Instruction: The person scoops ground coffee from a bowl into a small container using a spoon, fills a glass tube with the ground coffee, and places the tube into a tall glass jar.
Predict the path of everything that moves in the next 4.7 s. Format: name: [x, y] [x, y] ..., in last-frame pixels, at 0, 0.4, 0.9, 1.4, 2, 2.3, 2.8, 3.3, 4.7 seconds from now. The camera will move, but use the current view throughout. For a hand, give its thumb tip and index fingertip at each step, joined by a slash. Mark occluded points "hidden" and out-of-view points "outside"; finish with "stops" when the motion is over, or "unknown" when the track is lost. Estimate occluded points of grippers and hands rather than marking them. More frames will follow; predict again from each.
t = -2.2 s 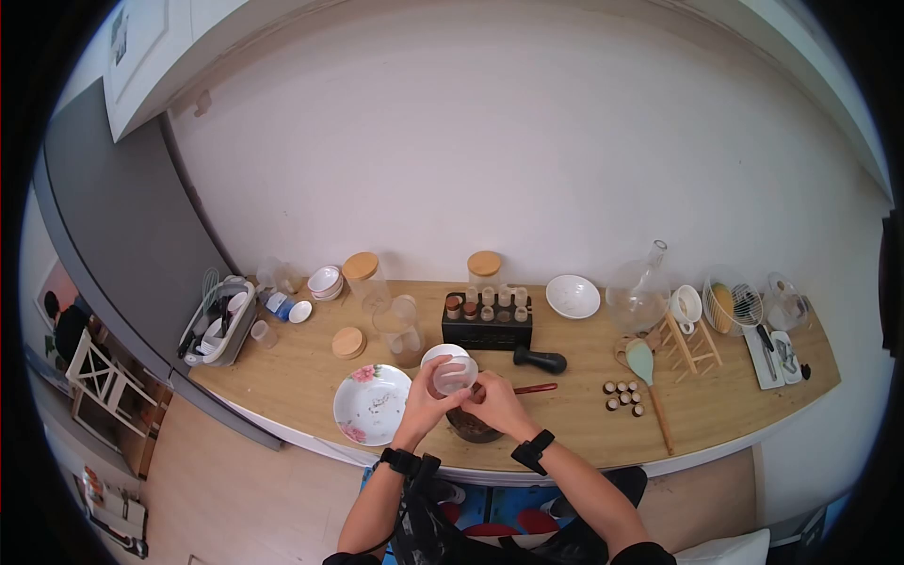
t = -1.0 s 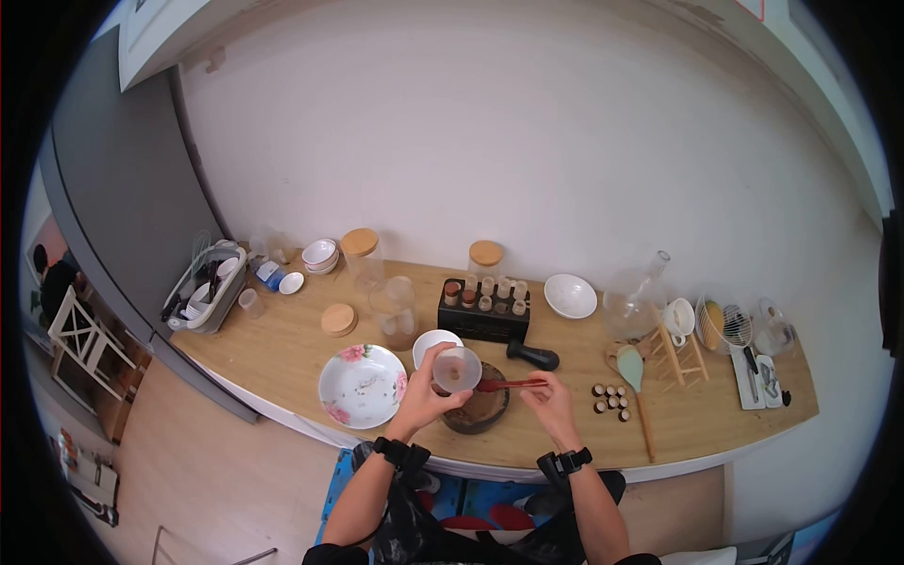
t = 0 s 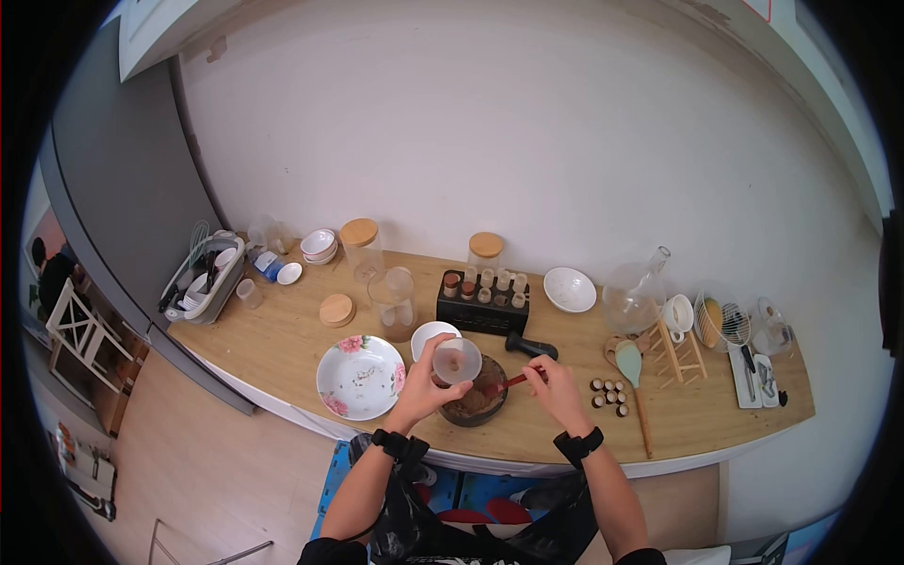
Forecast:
red long-handled spoon: [513, 381] [520, 377] [531, 326] [502, 332] [507, 326] [523, 360] [510, 381] [521, 378] [500, 331]
right hand: [525, 371]/[530, 371] [543, 363]/[543, 366] [567, 309]/[564, 312] [531, 324]/[531, 323] [539, 326]/[537, 321] [550, 352]/[554, 350] [526, 369]/[531, 367] [543, 363]/[542, 367] [530, 332]/[528, 328]

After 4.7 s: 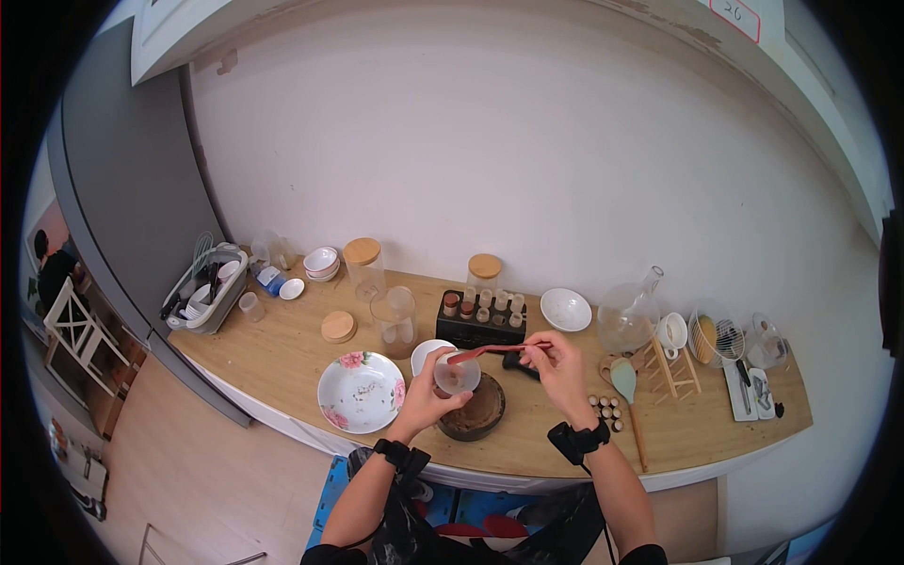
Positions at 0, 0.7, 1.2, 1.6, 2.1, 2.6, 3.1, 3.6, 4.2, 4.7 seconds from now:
red long-handled spoon: [499, 347] [505, 391] [517, 390] [535, 343] [505, 345] [508, 341] [509, 398] [513, 398] [516, 340] [502, 341]
right hand: [527, 348]/[525, 344] [523, 386]/[526, 385] [542, 374]/[541, 380] [570, 327]/[567, 332] [535, 337]/[533, 336] [542, 339]/[538, 337] [526, 385]/[528, 385] [534, 382]/[534, 383] [548, 323]/[545, 328] [533, 335]/[530, 334]

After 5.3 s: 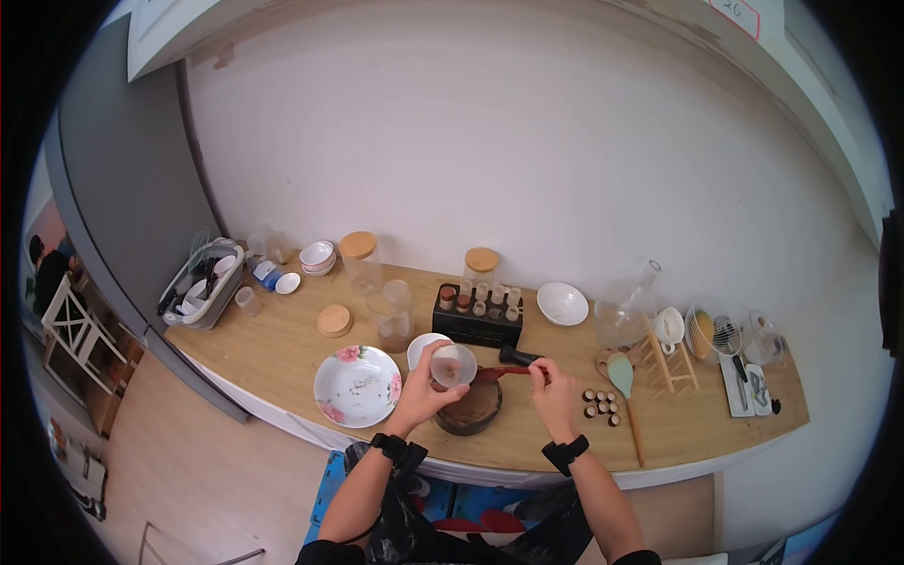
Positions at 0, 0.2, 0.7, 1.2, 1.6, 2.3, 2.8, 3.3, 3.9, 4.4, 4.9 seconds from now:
red long-handled spoon: [510, 370] [500, 379] [514, 385] [515, 336] [501, 340] [506, 334] [504, 391] [505, 392] [510, 338] [498, 338] [526, 333]
right hand: [534, 368]/[536, 365] [519, 375]/[521, 372] [538, 369]/[536, 374] [552, 321]/[547, 324] [534, 330]/[530, 331] [542, 331]/[538, 330] [523, 376]/[524, 375] [527, 376]/[526, 378] [541, 325]/[537, 328] [532, 334]/[527, 333] [565, 332]/[562, 332]

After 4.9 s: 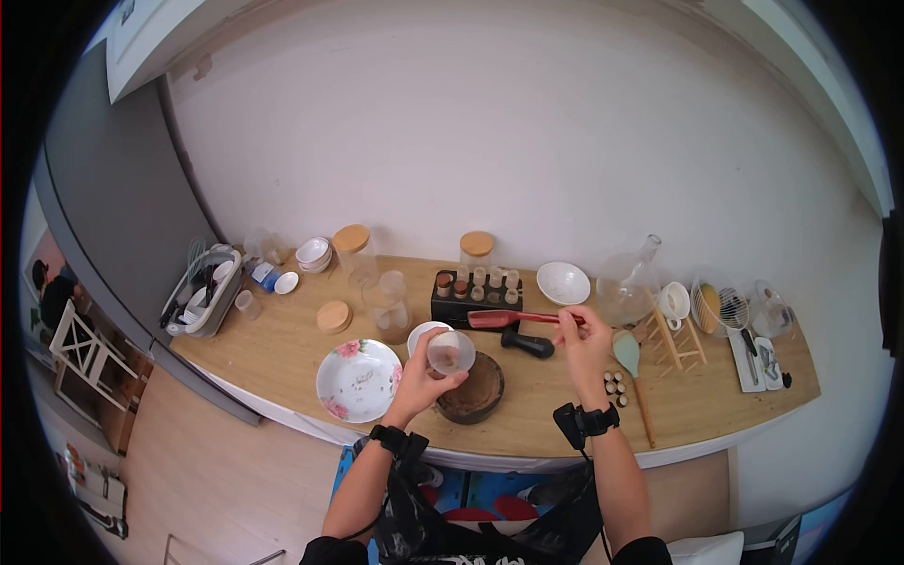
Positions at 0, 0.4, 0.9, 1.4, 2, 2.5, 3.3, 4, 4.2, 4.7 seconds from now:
translucent plastic funnel: [451, 353] [443, 351] [445, 349] [442, 348] [425, 352] [358, 363] [360, 377] stops
red long-handled spoon: [524, 316] [502, 372] [490, 378] [508, 373] stops
glass tube: hidden hidden hidden [454, 368] [474, 360] [471, 354] [467, 338] stops
left hand: [465, 375]/[445, 331] [461, 367]/[443, 329] [458, 363]/[444, 329] [455, 362]/[440, 329] [446, 367]/[419, 334] [385, 374]/[352, 346] [375, 401]/[348, 369] stops
right hand: [562, 313]/[559, 314] [519, 356]/[523, 357] [504, 358]/[515, 348] [449, 378]/[457, 359] [472, 361]/[481, 347] [469, 356]/[479, 341] [464, 339]/[475, 326] [461, 348]/[473, 331] stops

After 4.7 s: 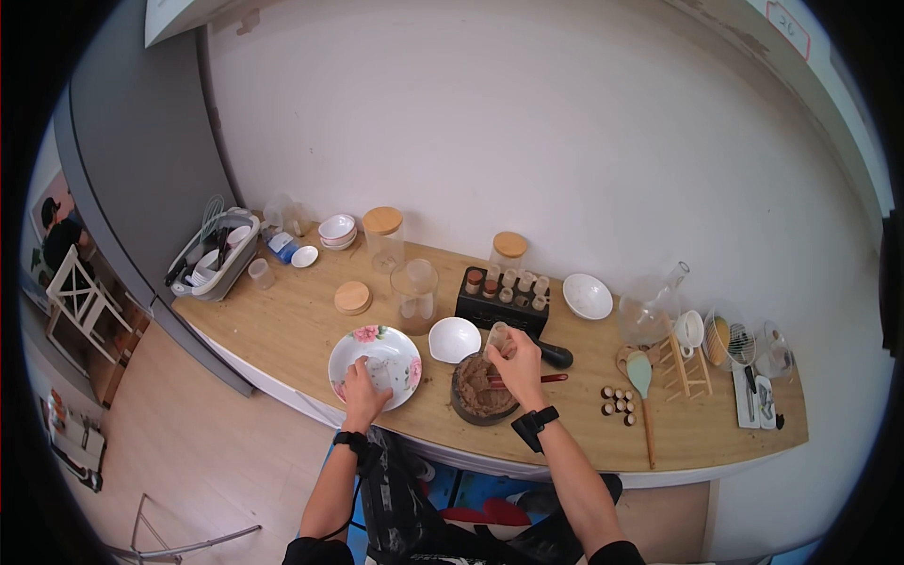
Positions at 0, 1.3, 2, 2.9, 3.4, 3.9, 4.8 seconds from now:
glass tube: [494, 342] [470, 331] [396, 301] [398, 261] [402, 267] stops
left hand: [389, 393]/[365, 358] [449, 347]/[462, 337] [379, 312]/[383, 307] [413, 270]/[396, 242] [411, 269]/[401, 253] stops
right hand: [490, 350]/[502, 331] [468, 341]/[473, 321] [552, 414]/[552, 412] [543, 423]/[543, 419] stops

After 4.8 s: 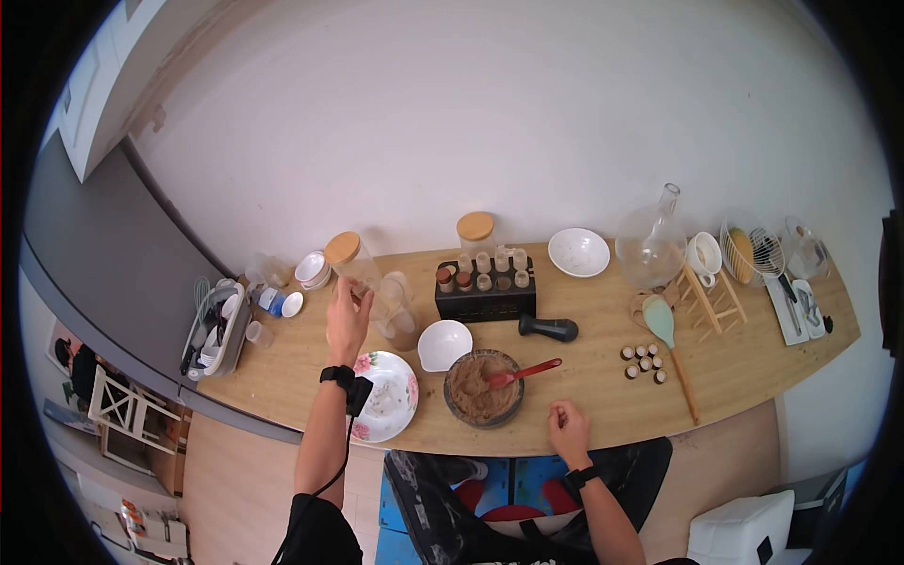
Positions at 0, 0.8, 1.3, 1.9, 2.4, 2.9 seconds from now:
glass tube: [362, 295] [342, 305] [403, 317] [495, 272] stops
left hand: [371, 293]/[354, 282] [327, 316]/[339, 313] [381, 335]/[396, 329] [346, 384]/[348, 379] [346, 397]/[348, 391] [335, 408]/[337, 404]
right hand: [553, 410]/[553, 408] [504, 375]/[503, 363] [404, 312]/[409, 291] [498, 263]/[506, 248] [495, 271]/[499, 257] [499, 285]/[500, 274]

